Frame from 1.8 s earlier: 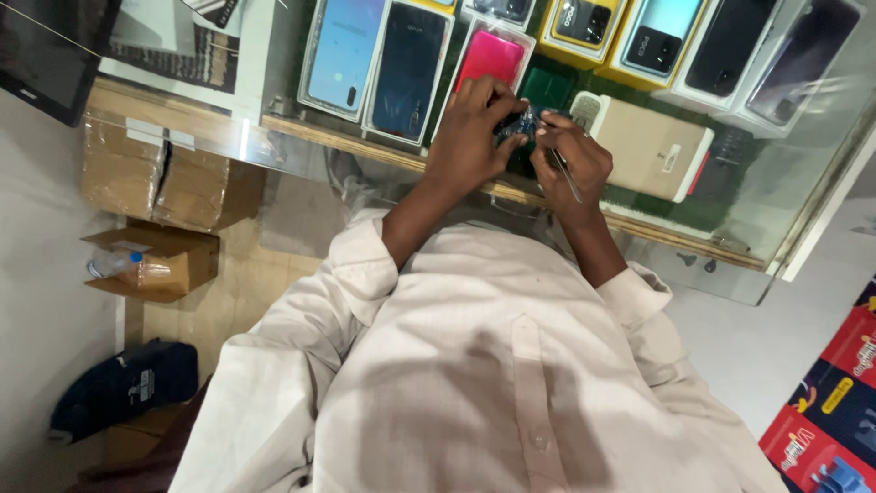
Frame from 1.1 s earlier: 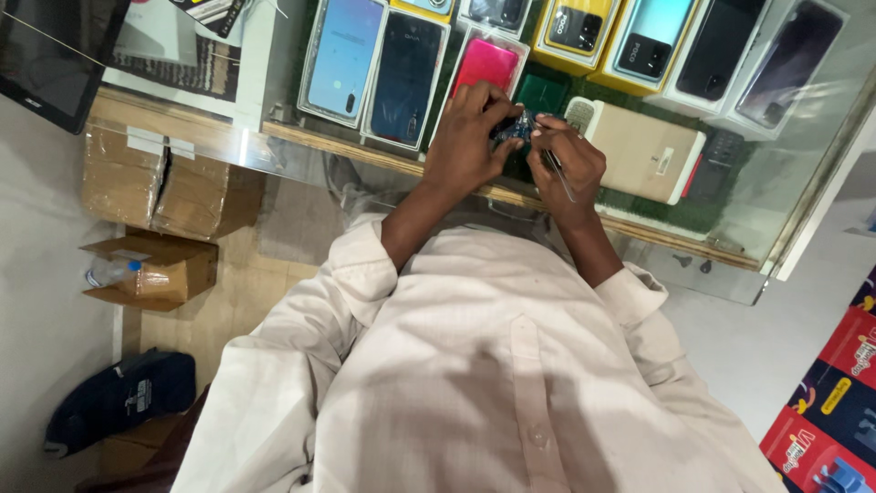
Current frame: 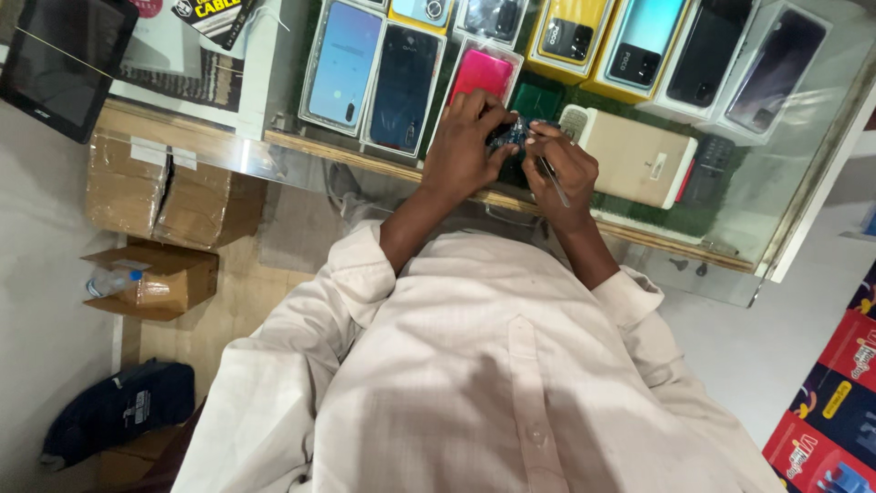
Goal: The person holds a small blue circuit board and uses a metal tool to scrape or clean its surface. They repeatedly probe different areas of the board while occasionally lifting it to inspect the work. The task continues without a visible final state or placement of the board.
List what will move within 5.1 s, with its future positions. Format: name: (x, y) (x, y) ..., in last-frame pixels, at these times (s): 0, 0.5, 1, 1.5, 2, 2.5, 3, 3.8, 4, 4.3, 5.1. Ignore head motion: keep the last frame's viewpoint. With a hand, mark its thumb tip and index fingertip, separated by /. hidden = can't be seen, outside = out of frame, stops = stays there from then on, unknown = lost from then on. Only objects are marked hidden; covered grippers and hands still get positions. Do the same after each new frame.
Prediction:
small blue circuit board: (512, 133) (510, 137) (512, 141) (534, 152) (549, 140) (553, 144) (544, 144) (545, 139) (544, 138) (555, 140) (577, 131)
thin metal tweezers: (554, 181) (553, 185) (553, 187) (602, 191) (622, 145) (618, 148) (615, 168) (607, 162) (621, 151) (629, 159) (640, 128)
left hand: (513, 151)/(513, 118) (511, 154)/(511, 123) (514, 158)/(515, 125) (525, 170)/(531, 125) (560, 165)/(557, 161) (551, 146)/(547, 151) (535, 156)/(529, 166) (536, 160)/(538, 116) (539, 154)/(536, 116) (546, 155)/(542, 117) (598, 198)/(605, 171)
right hand: (527, 148)/(532, 147) (526, 153)/(532, 153) (529, 159)/(533, 153) (565, 161)/(576, 153) (583, 155)/(614, 137) (571, 151)/(586, 148) (581, 164)/(579, 159) (575, 142)/(576, 132) (581, 134)/(578, 123) (589, 138)/(587, 129) (592, 116)/(591, 109)

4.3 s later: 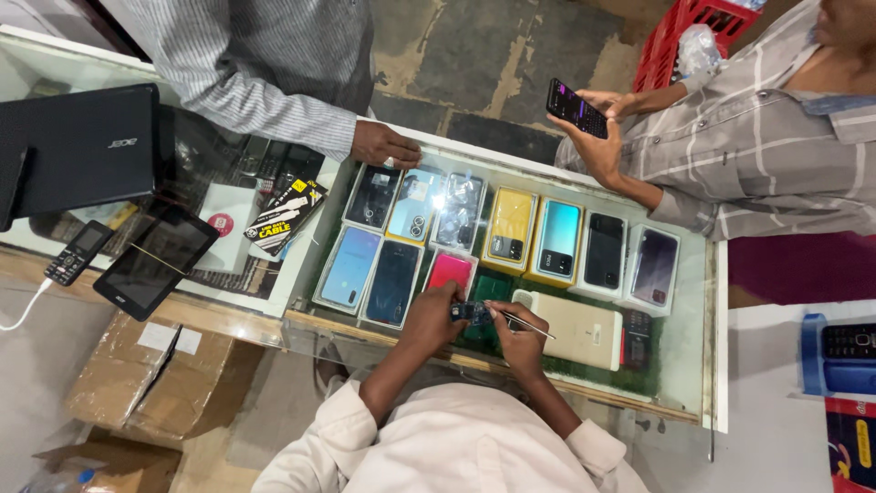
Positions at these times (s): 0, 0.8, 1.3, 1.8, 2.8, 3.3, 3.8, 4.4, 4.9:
small blue circuit board: (471, 312) (486, 306) (475, 314) (481, 293) (486, 278) (481, 276) (481, 278) (475, 279) (481, 265)
thin metal tweezers: (524, 325) (527, 303) (527, 307) (530, 284) (541, 279) (529, 277) (528, 282) (524, 292) (530, 283)
left hand: (467, 323)/(459, 297) (496, 349)/(496, 328) outside (566, 478)/(565, 464) (468, 272)/(458, 261) (463, 260)/(461, 260) (469, 264)/(463, 273) (472, 269)/(464, 273) (478, 253)/(473, 259)
right hand: (494, 310)/(492, 304) (494, 296)/(493, 292) (494, 300)/(494, 296) (501, 278)/(500, 275) (508, 272)/(509, 269) (505, 270)/(505, 264) (499, 272)/(500, 265) (493, 280)/(494, 273) (500, 269)/(500, 264)

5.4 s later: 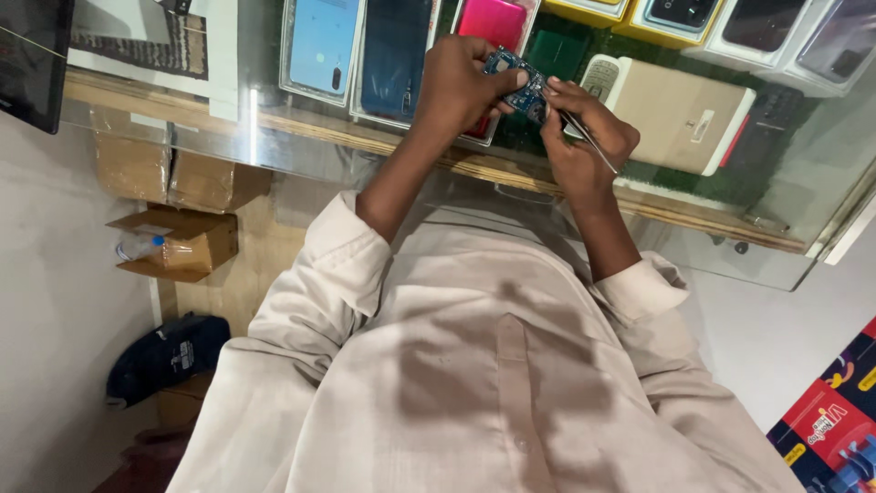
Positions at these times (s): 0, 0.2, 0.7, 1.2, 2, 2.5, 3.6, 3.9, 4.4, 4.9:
small blue circuit board: (520, 82) (521, 76) (526, 66) (529, 71) (527, 76) (525, 81) (526, 89) stops
thin metal tweezers: (589, 141) (589, 140) (594, 126) (602, 128) (600, 135) (592, 147) (590, 155) stops
left hand: (522, 74)/(508, 75) (526, 67)/(512, 68) (531, 55)/(517, 56) (531, 57)/(517, 61) (530, 63)/(516, 67) (530, 67)/(515, 71) (530, 75)/(516, 77) stops
right hand: (551, 105)/(552, 96) (553, 102)/(554, 94) (555, 89)/(559, 77) (562, 90)/(564, 79) (561, 93)/(569, 97) (559, 105)/(565, 104) (559, 112)/(563, 113) stops

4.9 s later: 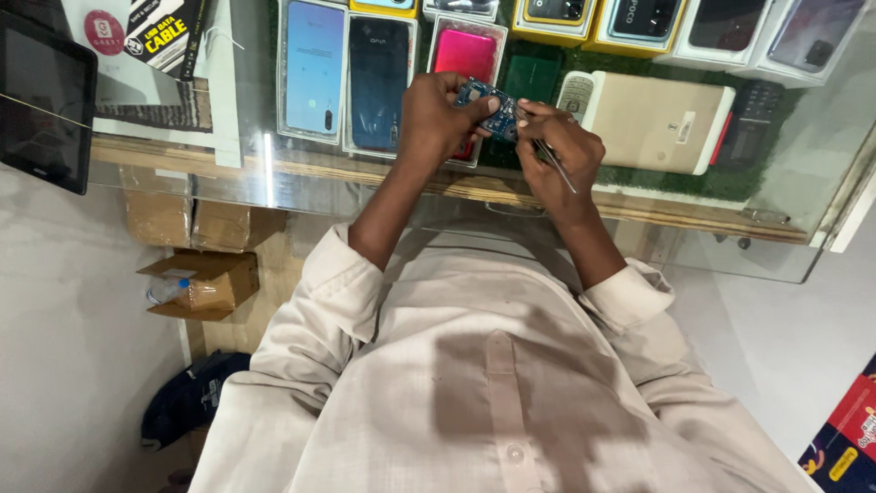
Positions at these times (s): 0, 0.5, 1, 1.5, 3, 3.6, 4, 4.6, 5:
small blue circuit board: (490, 110) (488, 110) (490, 116) (492, 120) (493, 127) (494, 128) (495, 134) (489, 135) (488, 136)
thin metal tweezers: (556, 164) (555, 168) (554, 173) (557, 175) (560, 184) (560, 186) (558, 192) stops
left hand: (494, 98)/(482, 99) (494, 99)/(482, 98) (496, 105)/(485, 104) (499, 108)/(488, 109) (502, 113)/(489, 112) (500, 117)/(487, 117) stops
right hand: (522, 128)/(526, 129) (522, 130)/(522, 131) (520, 139)/(524, 138) (524, 144)/(527, 143) (524, 152)/(528, 151) (523, 152)/(528, 150) (522, 156)/(527, 155) (516, 158)/(521, 157) (516, 159)/(521, 160)

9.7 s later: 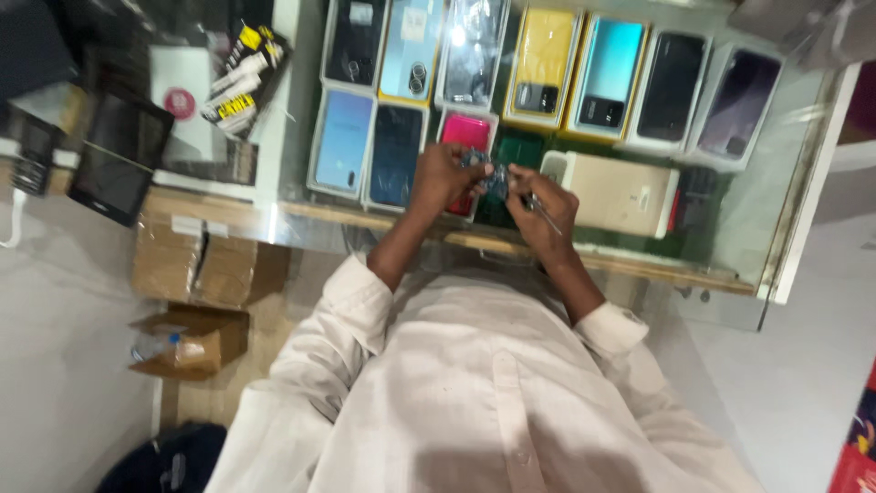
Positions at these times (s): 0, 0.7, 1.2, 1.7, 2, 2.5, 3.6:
small blue circuit board: (486, 173) (645, 148) (703, 187) (567, 199) (528, 168) (544, 103) (565, 160)
thin metal tweezers: (545, 215) (725, 233) outside (703, 182) (692, 191) (806, 144) (851, 111)
left hand: (491, 167)/(479, 162) (652, 149)/(634, 142) (708, 160)/(695, 162) (583, 185)/(589, 167) (537, 162)/(535, 140) (560, 102)/(541, 71) (623, 143)/(565, 114)
right hand: (513, 189)/(516, 181) (696, 206)/(704, 206) (853, 173)/(865, 171) (666, 156)/(678, 141) (649, 167)/(661, 153) (747, 92)/(772, 76) (772, 66)/(803, 51)

